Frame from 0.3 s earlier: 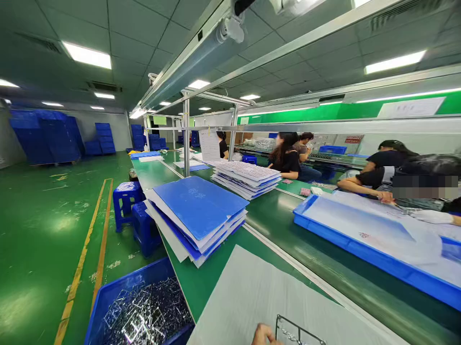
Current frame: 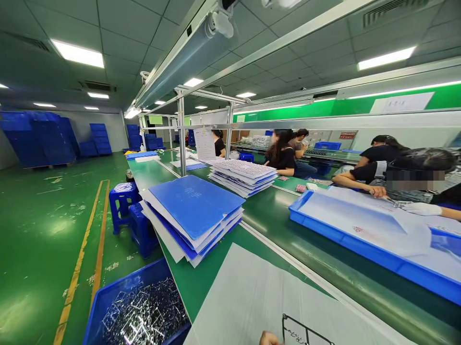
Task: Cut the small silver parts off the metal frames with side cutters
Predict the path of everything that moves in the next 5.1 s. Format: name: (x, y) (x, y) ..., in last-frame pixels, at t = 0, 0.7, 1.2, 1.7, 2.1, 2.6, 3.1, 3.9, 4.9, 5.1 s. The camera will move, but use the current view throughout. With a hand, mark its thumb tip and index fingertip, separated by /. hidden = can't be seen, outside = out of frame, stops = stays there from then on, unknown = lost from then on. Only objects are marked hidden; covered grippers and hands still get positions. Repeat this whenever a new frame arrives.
silver metal frame: (289, 337) outside outside outside outside stops

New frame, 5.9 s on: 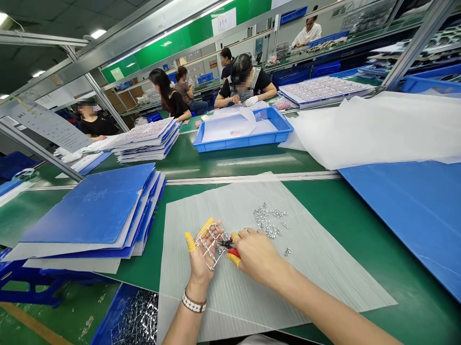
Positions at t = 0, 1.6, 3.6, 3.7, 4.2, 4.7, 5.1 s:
red-handled side cutters: (230, 248) (223, 257) (221, 252) (224, 248) (227, 246) (226, 248) (223, 248)
silver metal frame: (212, 245) (212, 244) (201, 243) (205, 245) (217, 243) stops
left hand: (187, 230)/(213, 221) (188, 233)/(210, 219) (180, 232)/(204, 223) (188, 231)/(206, 223) (199, 227)/(222, 222) (199, 230)/(218, 221) (197, 230)/(216, 221)
right hand: (233, 251)/(236, 244) (226, 259)/(229, 252) (221, 255)/(215, 243) (225, 250)/(222, 244) (227, 247)/(229, 238) (226, 250)/(231, 244) (226, 249)/(229, 244)

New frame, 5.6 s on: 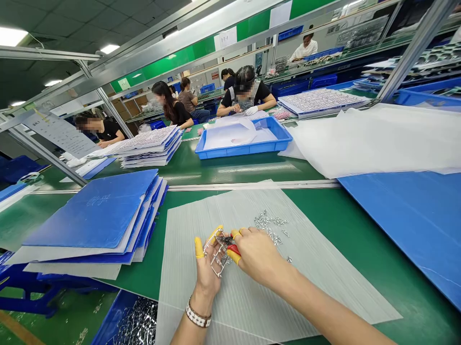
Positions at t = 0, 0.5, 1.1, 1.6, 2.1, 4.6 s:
red-handled side cutters: (231, 245) (232, 245) (232, 251) (231, 251) (225, 261) (208, 215)
blue plastic sheet: (97, 208) (97, 208) (97, 208) (97, 208) (97, 208) (87, 203)
left hand: (198, 236)/(221, 228) (197, 235)/(220, 228) (192, 235)/(216, 227) (190, 235)/(214, 226) (191, 234)/(213, 225) (98, 224)/(104, 213)
right hand: (232, 245)/(236, 243) (234, 247)/(239, 245) (234, 254)/(238, 249) (237, 253)/(239, 252) (228, 264)/(232, 257) (197, 221)/(200, 220)

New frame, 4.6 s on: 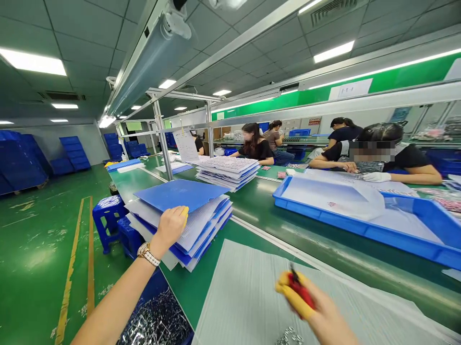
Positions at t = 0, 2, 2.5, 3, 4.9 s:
red-handled side cutters: (299, 287) hidden hidden hidden (340, 197)
white foam sheet: (184, 220) (184, 220) (179, 207) (179, 204) (230, 203)

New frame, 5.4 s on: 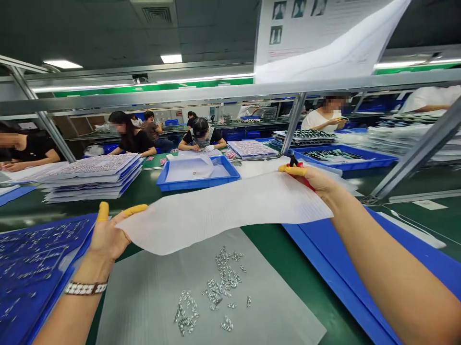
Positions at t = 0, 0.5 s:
red-handled side cutters: (298, 172) (401, 112)
white foam sheet: (223, 209) (293, 142)
left hand: (113, 203)/(144, 207) (242, 140)/(242, 129)
right hand: (282, 171)/(281, 170) (368, 117)/(366, 112)

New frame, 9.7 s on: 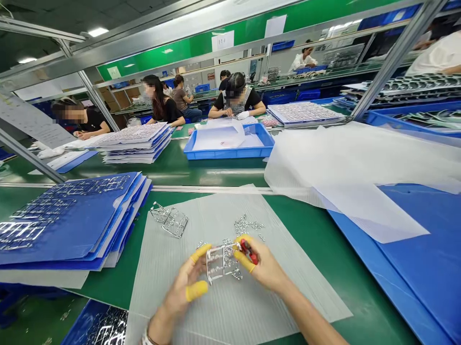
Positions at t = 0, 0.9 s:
red-handled side cutters: (249, 252) (266, 280)
silver metal frame: (223, 261) (181, 263)
left hand: (203, 273)/(210, 247) (167, 238)/(182, 226)
right hand: (234, 251)/(236, 252) (260, 280)/(252, 259)

